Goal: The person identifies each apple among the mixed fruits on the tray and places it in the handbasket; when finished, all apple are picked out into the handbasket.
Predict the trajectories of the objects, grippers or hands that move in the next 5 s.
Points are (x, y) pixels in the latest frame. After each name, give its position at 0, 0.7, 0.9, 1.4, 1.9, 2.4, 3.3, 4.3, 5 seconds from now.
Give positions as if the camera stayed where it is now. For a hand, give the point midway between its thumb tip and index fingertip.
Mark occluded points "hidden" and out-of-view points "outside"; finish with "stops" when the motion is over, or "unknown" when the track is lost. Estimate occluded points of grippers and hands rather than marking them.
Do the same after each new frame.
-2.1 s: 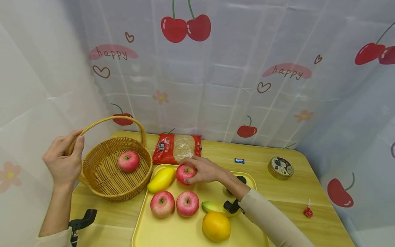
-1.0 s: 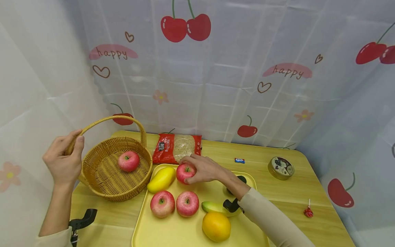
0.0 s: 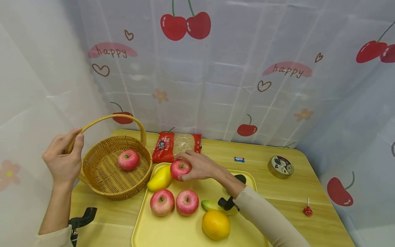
red apple: (180, 170) (178, 169) (177, 169) (173, 169) (170, 168) (166, 168) (159, 168) (151, 168) (146, 170)
right hand: (178, 169) (176, 168) (175, 169) (171, 169) (168, 169) (163, 168) (156, 169) (149, 168) (144, 170)

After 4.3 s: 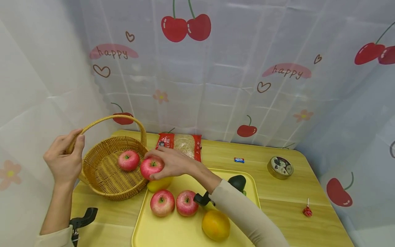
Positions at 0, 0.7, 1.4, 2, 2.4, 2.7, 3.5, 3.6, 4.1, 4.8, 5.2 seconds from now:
red apple: (151, 169) (147, 170) (143, 170) (141, 168) (140, 167) (139, 167) (136, 167) (135, 168) (135, 167) (135, 169) (132, 169)
right hand: (149, 169) (144, 170) (141, 169) (139, 168) (138, 167) (137, 166) (133, 166) (133, 166) (133, 166) (132, 166) (129, 167)

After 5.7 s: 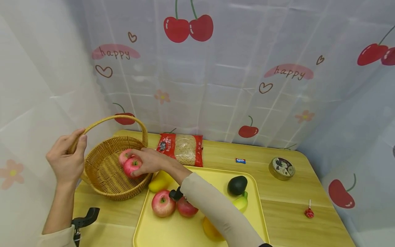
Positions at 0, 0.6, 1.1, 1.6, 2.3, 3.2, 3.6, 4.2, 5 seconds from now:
right hand: (130, 165) (129, 165) (130, 165) (129, 165) (129, 164) (131, 162) (132, 161) (132, 160) (138, 162)

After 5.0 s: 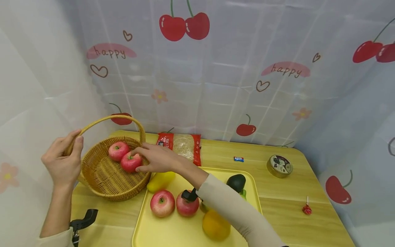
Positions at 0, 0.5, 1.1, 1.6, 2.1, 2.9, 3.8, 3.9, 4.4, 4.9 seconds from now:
right hand: (135, 163) (149, 174) (171, 182) (184, 190) (187, 196) (186, 203) stops

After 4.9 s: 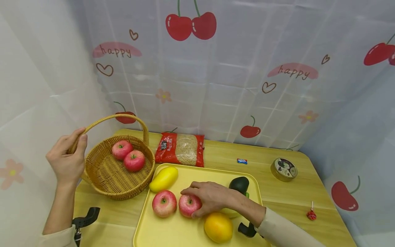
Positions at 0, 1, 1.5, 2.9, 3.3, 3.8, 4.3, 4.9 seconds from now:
red apple: (190, 205) (189, 203) (189, 201) (187, 198) (186, 197) (183, 195) (183, 190) (181, 185)
right hand: (188, 205) (186, 204) (187, 202) (184, 200) (183, 198) (181, 197) (181, 191) (180, 186)

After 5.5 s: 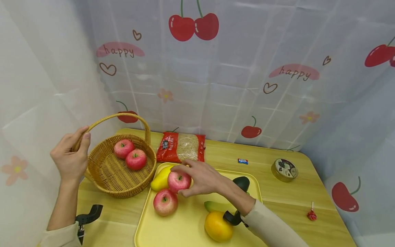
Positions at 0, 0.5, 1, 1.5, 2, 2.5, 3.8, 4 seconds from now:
red apple: (179, 181) (175, 179) (172, 178) (168, 178) (162, 178) (160, 176) (148, 170) (146, 169)
right hand: (178, 182) (173, 180) (170, 180) (164, 178) (159, 179) (158, 177) (145, 171) (143, 169)

